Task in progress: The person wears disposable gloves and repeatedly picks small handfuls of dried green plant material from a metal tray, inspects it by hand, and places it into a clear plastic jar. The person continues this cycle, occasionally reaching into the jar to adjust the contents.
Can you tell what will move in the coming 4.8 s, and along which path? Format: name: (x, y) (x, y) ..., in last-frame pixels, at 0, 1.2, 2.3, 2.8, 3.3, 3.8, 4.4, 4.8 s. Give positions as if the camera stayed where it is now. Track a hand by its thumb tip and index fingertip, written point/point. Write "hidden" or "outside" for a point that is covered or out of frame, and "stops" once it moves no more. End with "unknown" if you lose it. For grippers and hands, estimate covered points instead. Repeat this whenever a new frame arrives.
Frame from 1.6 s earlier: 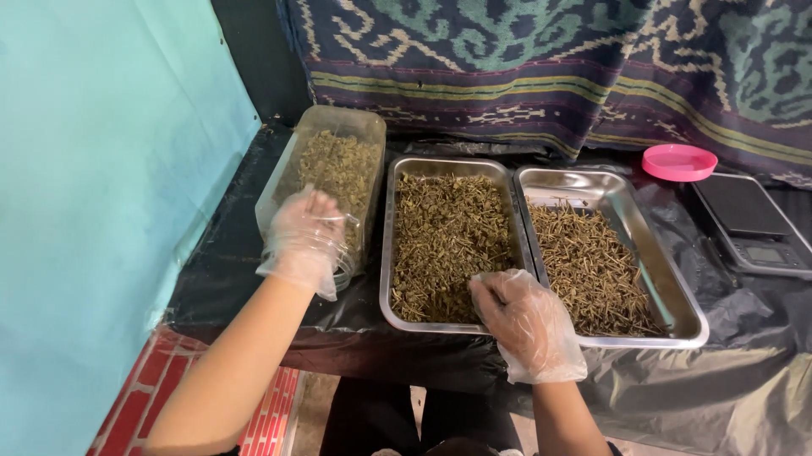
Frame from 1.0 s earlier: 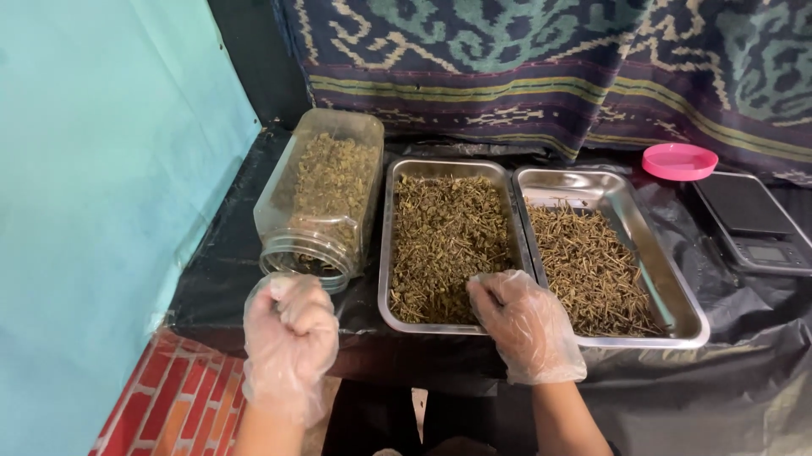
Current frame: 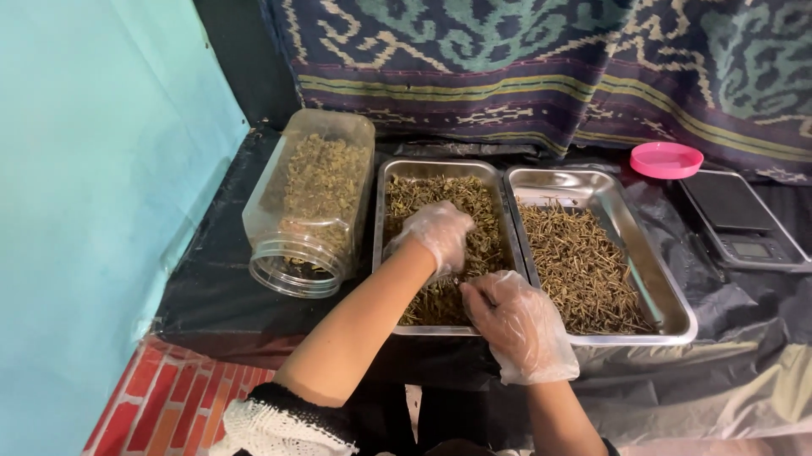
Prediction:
left hand: (453, 270)/(462, 243) (442, 234)/(449, 192) (427, 211)/(421, 199) (393, 233)/(403, 213) (394, 236)/(407, 214) (394, 235)/(408, 218) (398, 232)/(412, 218) (426, 226)/(447, 219)
right hand: (469, 287)/(477, 304) (467, 288)/(476, 299) (469, 283)/(475, 272) (453, 285)/(433, 246) (472, 248)/(470, 228) (444, 272)/(432, 264) (450, 269)/(439, 263) (451, 251)/(445, 233)

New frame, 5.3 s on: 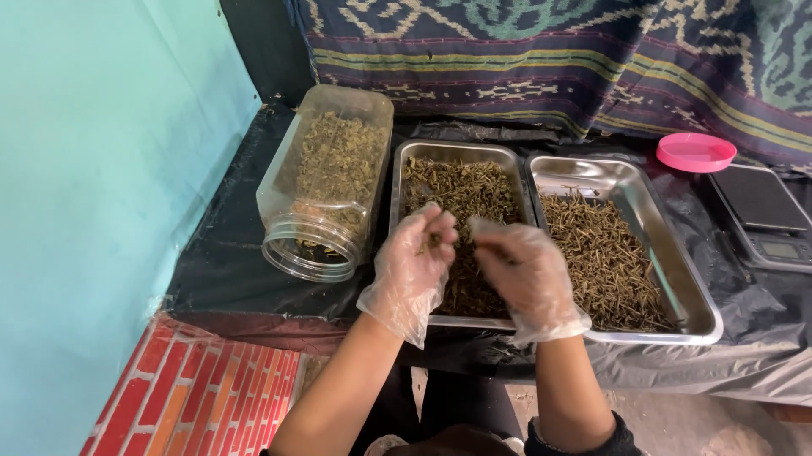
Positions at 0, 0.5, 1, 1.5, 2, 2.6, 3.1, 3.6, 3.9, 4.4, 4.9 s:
handful of dried green plant material: (431, 239) (430, 240) (460, 250) (428, 236) (425, 236) (429, 236) (448, 245) (426, 238) stops
left hand: (425, 216)/(437, 211) (423, 218)/(433, 211) (446, 225)/(463, 220) (420, 216)/(430, 212) (416, 216)/(425, 211) (422, 217)/(431, 214) (440, 222)/(455, 218) (419, 217)/(428, 214) (421, 217)/(429, 215) (424, 218)/(433, 215) (425, 218)/(435, 215)
right hand: (472, 248)/(468, 233) (482, 241)/(478, 228) (488, 239)/(482, 226) (478, 257)/(461, 232) (456, 287)/(451, 265) (473, 245)/(470, 239) (478, 242)/(484, 230) (471, 269)/(456, 253) (471, 266)/(464, 259) (476, 259)/(465, 254) (470, 266)/(467, 262)

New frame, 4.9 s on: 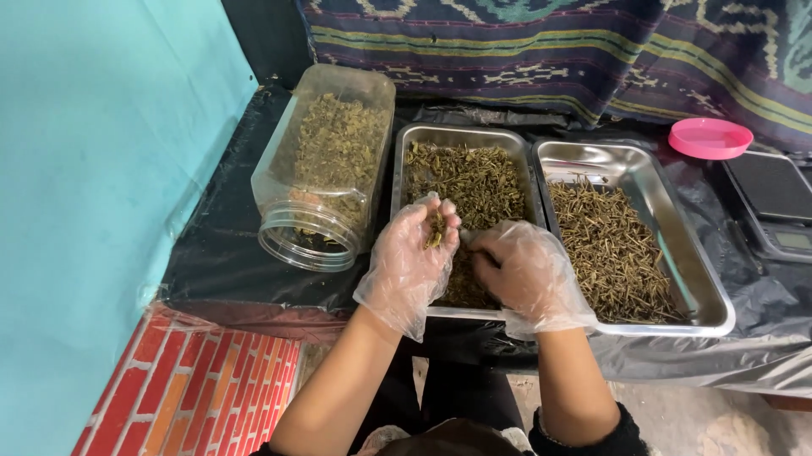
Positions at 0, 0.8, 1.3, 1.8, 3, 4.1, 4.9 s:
right hand: (475, 257)/(472, 253) (475, 280)/(457, 268) (487, 240)/(482, 230) (499, 220)/(491, 208) (515, 233)/(502, 217) (508, 259)/(499, 252) (501, 267)/(501, 253)

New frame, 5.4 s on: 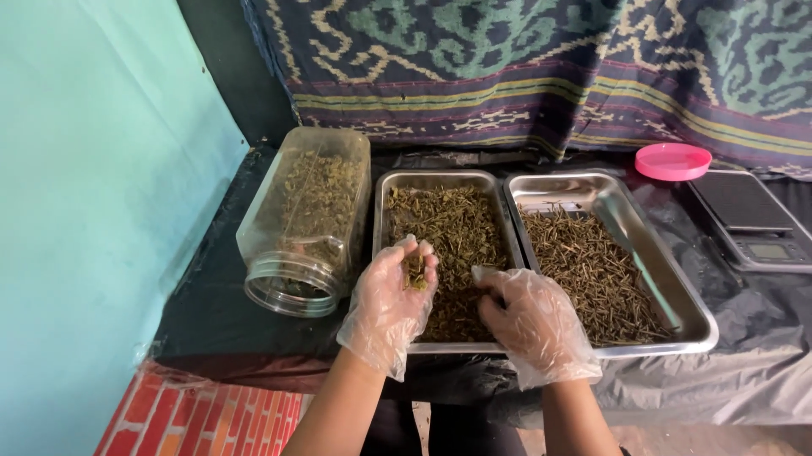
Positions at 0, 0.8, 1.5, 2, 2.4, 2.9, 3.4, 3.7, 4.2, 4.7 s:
handful of dried green plant material: (414, 270) (433, 275) (425, 268) (414, 263) (416, 264) (420, 270) stops
left hand: (408, 248)/(417, 246) (426, 249)/(439, 248) (419, 241)/(426, 239) (408, 242)/(412, 235) (409, 244)/(413, 237) (412, 245)/(419, 242) (416, 250)/(427, 246) (409, 247)/(417, 246) stops
right hand: (481, 303)/(480, 286) (491, 274)/(484, 259) (496, 279)/(490, 264) (472, 278)/(465, 250) (497, 263)/(490, 245) (495, 265)/(485, 261) (484, 283)/(473, 268) (487, 291)/(479, 275) (455, 297)/(447, 292) (455, 293)/(451, 287)

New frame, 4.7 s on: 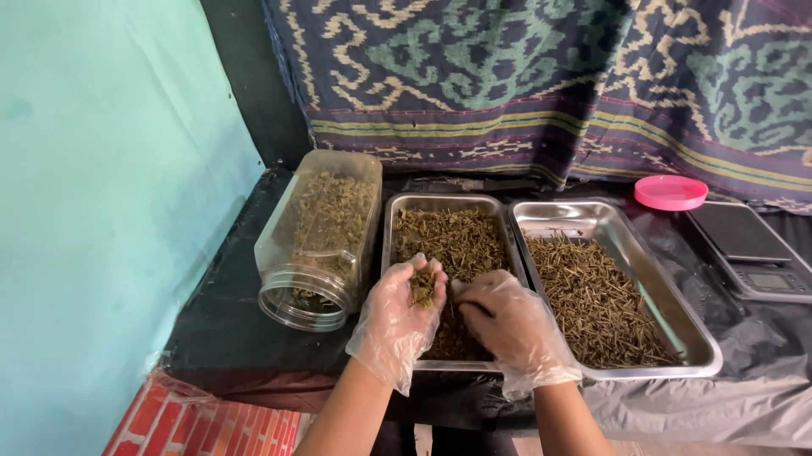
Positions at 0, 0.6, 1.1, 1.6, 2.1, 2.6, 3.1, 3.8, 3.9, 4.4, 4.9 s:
handful of dried green plant material: (422, 288) (425, 285) (419, 282) (420, 284) (445, 299) (416, 282) (429, 293) (450, 303) (443, 300) (418, 285) (419, 284)
left hand: (416, 265)/(424, 264) (418, 264)/(428, 261) (409, 263)/(418, 261) (411, 265)/(420, 263) (430, 269)/(444, 269) (405, 264)/(412, 260) (422, 267)/(431, 262) (444, 272)/(463, 272) (439, 272)/(454, 270) (408, 263)/(413, 261) (409, 263)/(415, 260)
right hand: (459, 309)/(456, 303) (476, 298)/(469, 253) (457, 312)/(454, 311) (467, 300)/(459, 289) (465, 291)/(450, 268) (470, 307)/(451, 291) (479, 285)/(471, 270) (477, 291)/(461, 269) (490, 287)/(475, 264) (442, 339)/(424, 331) (450, 314)/(449, 313)

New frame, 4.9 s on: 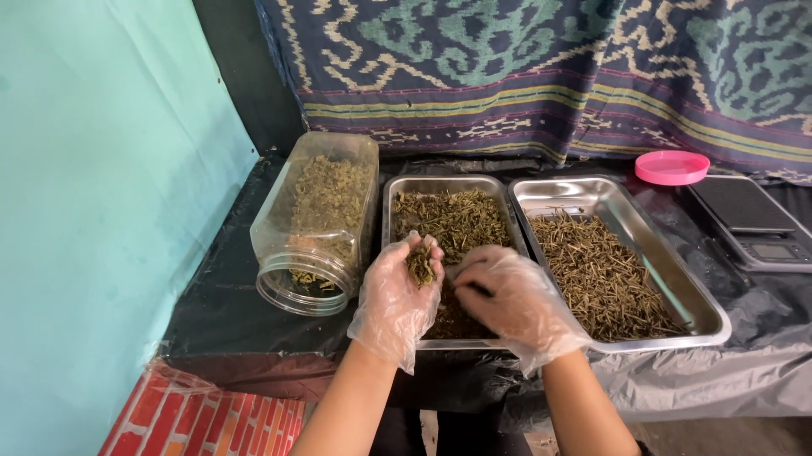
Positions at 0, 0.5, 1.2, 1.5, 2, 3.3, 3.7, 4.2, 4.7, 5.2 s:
handful of dried green plant material: (420, 263) (443, 275) (419, 266) (409, 259) (335, 342) hidden hidden hidden hidden hidden
left hand: (409, 242)/(416, 239) (429, 244)/(445, 244) (410, 244)/(420, 244) (407, 237)/(413, 242) (344, 301)/(333, 325) (298, 215)/(304, 193) (299, 290)/(296, 261) (457, 232)/(456, 213) (470, 261)/(452, 227) (457, 253)/(448, 228)
right hand: (453, 291)/(453, 290) (466, 262)/(463, 248) (468, 288)/(460, 272) (465, 287)/(460, 274) (459, 286)/(456, 269) (455, 293)/(456, 277) (459, 290)/(457, 273) (459, 290)/(455, 272) (457, 296)/(455, 285) (462, 292)/(458, 281)

